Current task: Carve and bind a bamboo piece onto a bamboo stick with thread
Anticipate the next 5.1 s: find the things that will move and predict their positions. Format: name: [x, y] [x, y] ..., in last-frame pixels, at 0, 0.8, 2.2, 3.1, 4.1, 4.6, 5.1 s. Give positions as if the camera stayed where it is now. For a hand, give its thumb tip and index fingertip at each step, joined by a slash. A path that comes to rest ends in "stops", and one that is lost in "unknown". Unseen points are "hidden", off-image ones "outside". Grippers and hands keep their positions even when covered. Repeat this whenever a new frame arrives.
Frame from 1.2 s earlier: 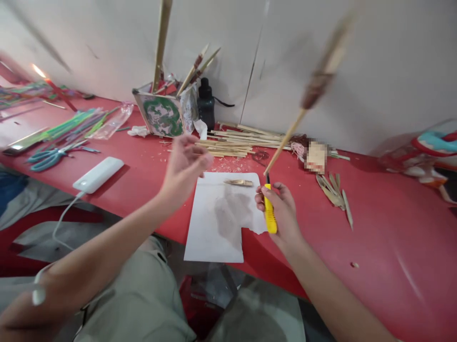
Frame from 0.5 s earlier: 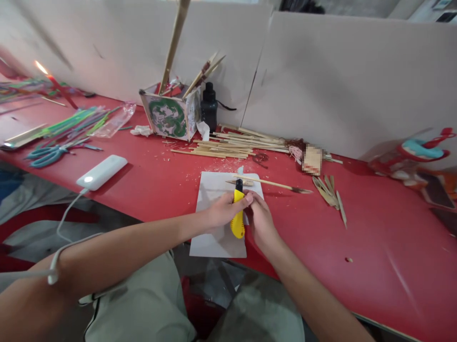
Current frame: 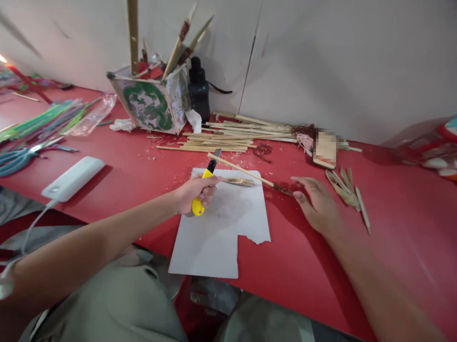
yellow utility knife: [206, 181] [209, 178] [212, 181] [218, 178] [202, 189] [209, 191] [212, 195]
bamboo stick with thread-bound tip: [257, 177] [264, 183] [262, 184] [264, 182] [265, 188] [273, 187] [275, 192]
left hand: [224, 178]/[208, 186] [228, 178]/[210, 185] [232, 188]/[213, 188] [238, 178]/[218, 186] [218, 201]/[196, 198] [223, 204]/[205, 203] [208, 196]/[206, 199]
right hand: [296, 189]/[293, 176] [285, 197]/[282, 199] [281, 197]/[282, 202] [281, 198]/[281, 202] [287, 197]/[282, 197] [294, 194]/[286, 191] [294, 192]/[292, 189]

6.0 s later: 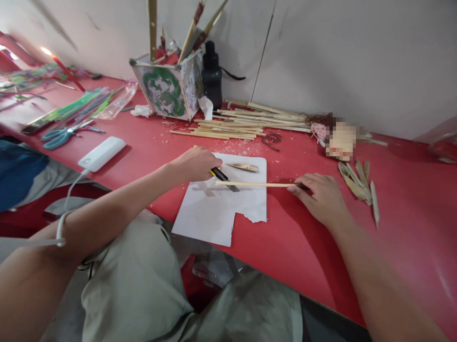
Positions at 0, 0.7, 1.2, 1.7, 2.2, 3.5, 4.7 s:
yellow utility knife: [214, 172] [214, 168] [214, 167] [214, 166] [212, 163] [214, 161] [203, 153]
bamboo stick with thread-bound tip: [274, 185] [274, 182] [274, 181] [274, 181] [275, 179] [276, 175] [285, 171]
left hand: [209, 170]/[213, 171] [208, 167]/[212, 166] [208, 167]/[211, 165] [208, 166]/[210, 166] [207, 165]/[208, 165] [209, 162]/[208, 162] [202, 156]/[198, 158]
right hand: [288, 185]/[292, 188] [290, 185]/[293, 188] [291, 186]/[294, 189] [290, 185]/[295, 190] [292, 184]/[294, 189] [293, 181]/[299, 188] [299, 181]/[307, 190]

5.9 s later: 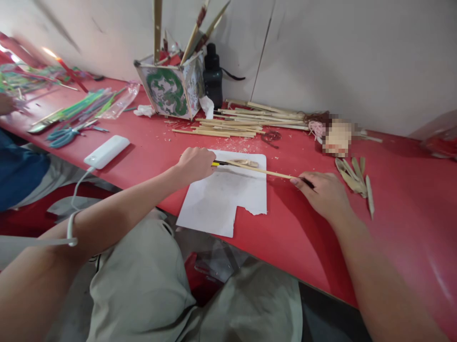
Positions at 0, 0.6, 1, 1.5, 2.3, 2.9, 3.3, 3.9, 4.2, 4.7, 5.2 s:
yellow utility knife: [214, 163] [228, 159] [229, 156] [221, 153] [183, 144] [180, 146] stops
bamboo stick with thread-bound tip: [277, 174] [281, 166] [280, 165] [276, 168] [302, 147] [281, 139] [268, 142] [259, 148] [263, 152] [272, 151] [270, 152]
left hand: [213, 166]/[208, 165] [230, 164]/[220, 160] [232, 162]/[222, 158] [225, 157]/[217, 154] [187, 146]/[183, 144] [253, 170]/[253, 175] [259, 170]/[254, 180] [260, 187]/[248, 192] [263, 193]/[252, 192] [254, 186]/[256, 188] [255, 189]/[255, 192]
right hand: [292, 178]/[297, 185] [293, 176]/[295, 183] [290, 178]/[289, 183] [286, 179]/[287, 184] [303, 165]/[298, 178] [282, 150]/[270, 164] [263, 154]/[247, 163] [262, 162]/[255, 161] [259, 166]/[259, 171] [267, 160]/[267, 166] [265, 160]/[264, 166]

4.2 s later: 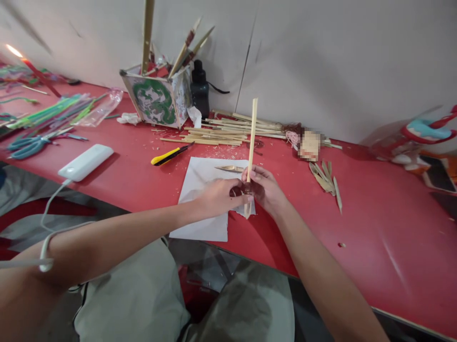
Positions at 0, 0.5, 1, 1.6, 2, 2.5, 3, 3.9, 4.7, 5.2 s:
left hand: [253, 197]/[242, 197] [244, 191]/[245, 193] [246, 193]/[245, 196] [246, 190]/[247, 187] [244, 188]/[245, 189] [246, 187]/[244, 189] [252, 188]/[244, 195] [256, 189]/[248, 198] [253, 187]/[245, 196] [247, 182]/[248, 193]

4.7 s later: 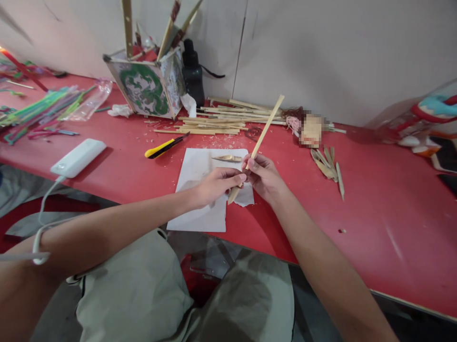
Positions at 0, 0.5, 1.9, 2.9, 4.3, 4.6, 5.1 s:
left hand: [250, 175]/[242, 186] [244, 170]/[245, 183] [239, 177]/[240, 179] stops

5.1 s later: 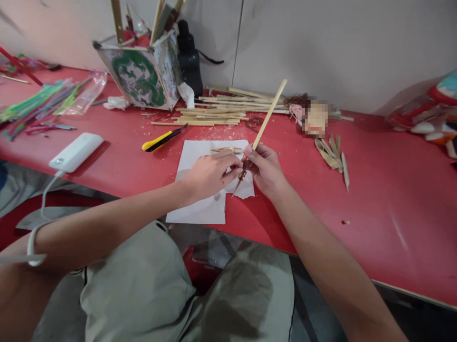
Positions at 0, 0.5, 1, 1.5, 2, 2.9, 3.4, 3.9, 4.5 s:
bamboo stick with thread-bound tip: [257, 142] [254, 144] [254, 145] [253, 148] [254, 146] [253, 147] [256, 145] [258, 145] [247, 152]
left hand: [239, 169]/[239, 170] [238, 168]/[237, 170] [233, 171]/[235, 172] [231, 170]/[234, 171] [236, 170]/[238, 167] [234, 169]/[235, 171] [229, 169]/[231, 171] [237, 170]/[235, 174] [222, 168]/[225, 165]

